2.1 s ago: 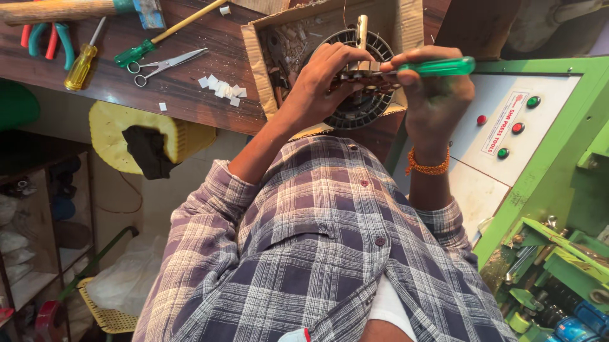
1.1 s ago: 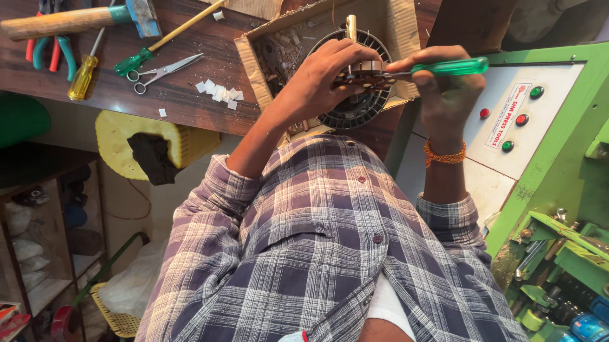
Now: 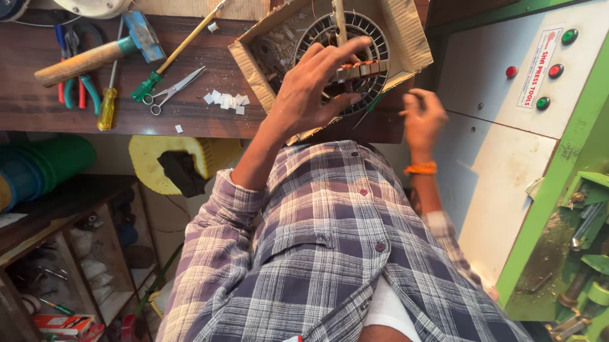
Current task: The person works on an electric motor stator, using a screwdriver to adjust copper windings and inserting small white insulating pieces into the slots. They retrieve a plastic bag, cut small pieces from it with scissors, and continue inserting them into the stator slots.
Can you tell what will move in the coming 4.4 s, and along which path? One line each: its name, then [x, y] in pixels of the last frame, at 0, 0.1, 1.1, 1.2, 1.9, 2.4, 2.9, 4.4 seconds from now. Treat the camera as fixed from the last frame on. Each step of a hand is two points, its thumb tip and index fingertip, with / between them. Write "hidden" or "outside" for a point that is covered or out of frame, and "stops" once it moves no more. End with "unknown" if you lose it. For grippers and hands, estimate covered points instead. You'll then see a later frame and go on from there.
copper-wound stator with shaft: [358, 69] [356, 67] [361, 79] [360, 82] outside stops
steel scissors: [171, 91] [171, 91] [171, 91] [171, 91] [171, 91] [171, 91] [171, 91] [300, 11]
small white insulating piece: hidden hidden hidden hidden hidden hidden [242, 116] outside
left hand: [352, 95]/[355, 49] [348, 91]/[348, 45] [351, 97]/[356, 72] [350, 100]/[351, 80] [314, 74]/[296, 43] [229, 110]/[215, 92] [243, 124]/[241, 115] outside
right hand: [408, 95]/[411, 92] [421, 94]/[419, 91] [381, 87]/[351, 61] [380, 90]/[352, 60] [433, 82]/[437, 73] [400, 130]/[398, 130] [396, 114]/[392, 113] outside

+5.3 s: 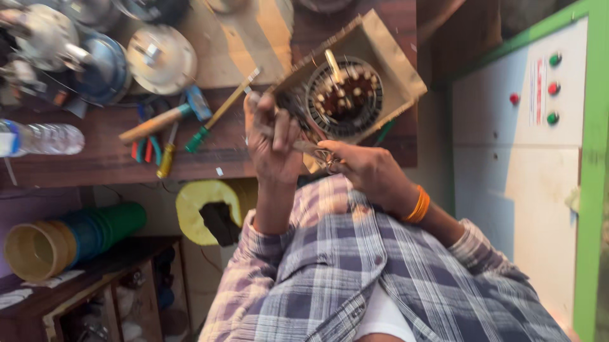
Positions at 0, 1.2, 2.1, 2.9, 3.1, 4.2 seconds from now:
steel scissors: [314, 150] [343, 153] [429, 95] [397, 83] [378, 74] [378, 74]
small white insulating piece: hidden [327, 121] hidden [269, 136] [285, 127] [320, 143]
shallow cardboard box: [343, 90] [343, 90] [340, 96] [309, 93] stops
black slotted ring stand: [344, 98] [344, 98] [343, 102] [318, 91] stops
left hand: [257, 109]/[259, 102] [322, 119]/[324, 116] [283, 107]/[279, 106] [265, 140]/[265, 134] [280, 131]/[281, 125] [317, 142]/[319, 140]
right hand: [341, 167]/[333, 144] [356, 202]/[338, 179] [415, 108]/[417, 102] [404, 98]/[410, 85] [413, 81]/[409, 75] [322, 145]/[321, 138]

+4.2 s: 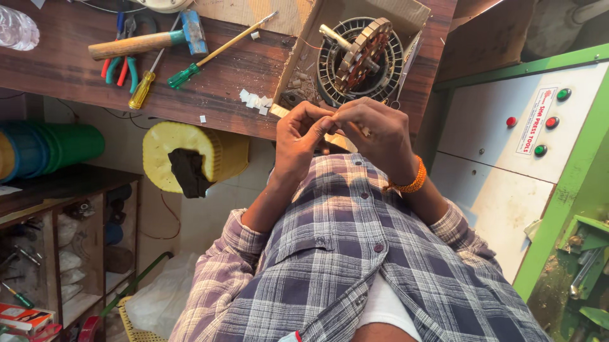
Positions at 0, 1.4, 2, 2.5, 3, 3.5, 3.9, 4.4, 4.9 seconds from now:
small white insulating piece: [332, 121] [342, 96] [341, 88] [349, 87] [343, 82] [348, 94] [361, 109] [352, 121] [421, 85]
left hand: [329, 119]/[331, 117] [337, 97]/[337, 91] [338, 90]/[335, 83] [346, 88]/[346, 80] [341, 84]/[333, 40] [342, 101]/[346, 89] [352, 119]/[359, 95] [347, 126]/[341, 119] [360, 81]/[345, 39]
right hand: [336, 124]/[338, 117] [343, 102]/[349, 97] [348, 90]/[344, 82] [353, 92]/[356, 83] [346, 88]/[349, 75] [349, 101]/[348, 93] [367, 107]/[369, 107] [359, 121]/[361, 126] [419, 84]/[422, 83]

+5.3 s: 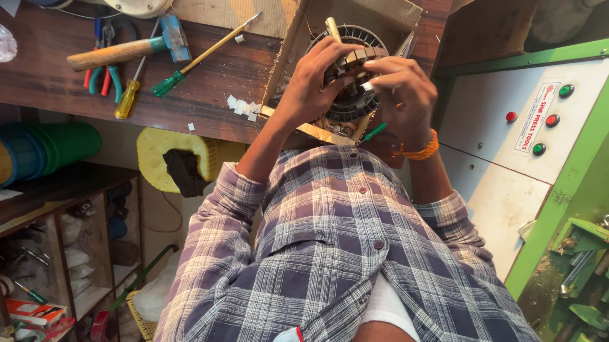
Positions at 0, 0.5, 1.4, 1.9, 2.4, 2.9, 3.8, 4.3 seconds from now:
copper-wound stator with shaft: [354, 63] [355, 64] [357, 59] [359, 59] [353, 62] [359, 61] [352, 71] [357, 99]
small white insulating piece: [367, 85] [359, 85] [366, 68] [371, 68] [366, 66] [365, 67] hidden hidden
left hand: [350, 79]/[358, 48] [358, 78]/[359, 38] [364, 71]/[362, 53] [373, 68]/[367, 51] [360, 72]/[358, 47] [366, 75]/[359, 55] [367, 87]/[347, 65] [366, 115]/[353, 95]
right hand: [375, 79]/[381, 79] [366, 77]/[370, 79] [375, 70]/[370, 65] [379, 61]/[378, 61] [375, 64]/[375, 57] [380, 74]/[371, 68] [362, 78]/[378, 49] [371, 114]/[374, 89]

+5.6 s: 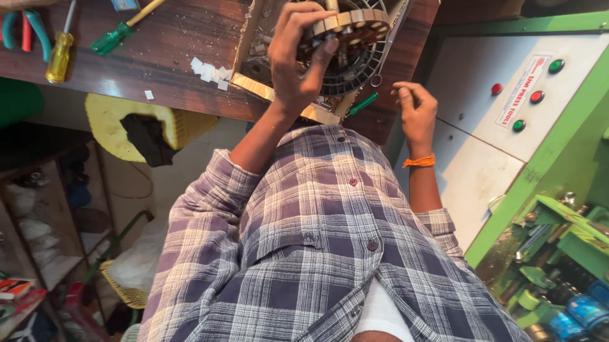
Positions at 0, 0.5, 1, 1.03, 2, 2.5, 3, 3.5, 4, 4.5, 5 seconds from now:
copper-wound stator with shaft: [344, 28] [341, 27] [348, 24] [348, 24] [344, 22] [360, 59] [357, 63] [357, 60] [362, 36] [359, 28] [363, 30]
small green-handled screwdriver: [361, 105] [370, 94] [484, 38] [487, 33] [387, 6] [482, 63] [431, 89] [412, 86] [480, 34] outside [434, 23]
left hand: [334, 39]/[328, 17] [326, 43]/[320, 6] [335, 36]/[329, 14] [336, 36]/[330, 13] [361, 32]/[351, 6] [369, 68]/[351, 48] [376, 90]/[350, 71] [375, 83]/[361, 55] [362, 49]/[355, 24] [370, 42]/[368, 0] [371, 48]/[370, 16]
right hand: [402, 87]/[396, 85] [362, 102]/[380, 72] [472, 41]/[523, 19] [472, 38]/[540, 12] [381, 12]/outside [466, 60]/[568, 11] [424, 90]/[489, 60] [399, 81]/[437, 53] [474, 37]/outside [408, 5]/outside [419, 31]/outside

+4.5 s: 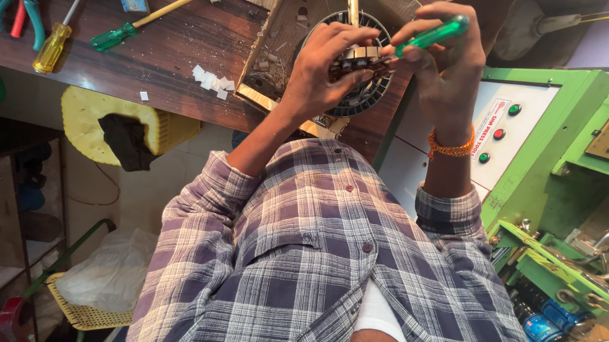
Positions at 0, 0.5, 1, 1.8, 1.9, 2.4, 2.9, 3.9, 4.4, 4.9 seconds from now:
copper-wound stator with shaft: [360, 59] [362, 61] [359, 62] [357, 62] [361, 59] [357, 67] [360, 89] [364, 56] [347, 64] [348, 67]
small green-handled screwdriver: [425, 38] [425, 62] [456, 52] [411, 77] [472, 82] [348, 125] hidden hidden [352, 115] [394, 123]
left hand: [368, 72]/[370, 37] [368, 77]/[370, 50] [361, 79]/[371, 37] [367, 74]/[370, 55] [365, 72]/[371, 46] [347, 77]/[350, 57] [348, 102]/[365, 69] [366, 78]/[364, 34] [333, 54]/[374, 42] [323, 78]/[334, 45]
right hand: [406, 46]/[429, 18] [412, 67]/[432, 43] [445, 58]/[464, 30] [405, 79]/[419, 65] [434, 87]/[443, 76] [387, 103]/[390, 97] [367, 104]/[369, 69] [394, 91]/[394, 84] [351, 117]/[367, 94] [406, 116]/[402, 104]

